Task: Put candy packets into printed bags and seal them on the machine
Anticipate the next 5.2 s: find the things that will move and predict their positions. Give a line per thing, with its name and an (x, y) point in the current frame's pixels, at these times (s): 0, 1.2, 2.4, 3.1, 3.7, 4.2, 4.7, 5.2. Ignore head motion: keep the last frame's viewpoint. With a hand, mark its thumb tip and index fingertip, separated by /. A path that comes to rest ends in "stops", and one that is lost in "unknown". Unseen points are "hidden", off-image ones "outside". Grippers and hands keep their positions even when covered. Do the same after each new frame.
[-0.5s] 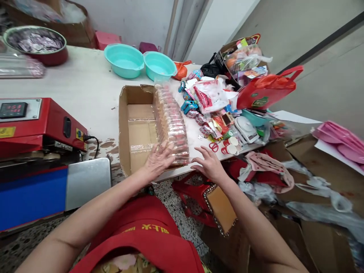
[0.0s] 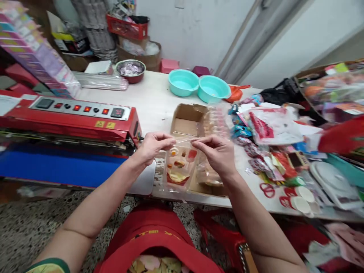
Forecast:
clear bag of fries-shaped candy: (179, 169) (85, 175) hidden hidden hidden hidden hidden hidden
clear bag of fries-shaped candy: (209, 179) (212, 180) (171, 176) (137, 172) (128, 179) (114, 174) hidden hidden
clear bag of fries-shaped candy: hidden hidden (214, 186) (214, 186) (214, 186) (214, 186) (214, 186) (227, 181)
right hand: (193, 143)/(196, 144) (207, 185)/(219, 176) (191, 143)/(193, 146) (145, 144)/(151, 146) (135, 152)/(141, 152) (127, 143)/(135, 144) (236, 175)/(242, 168) (247, 172)/(249, 174)

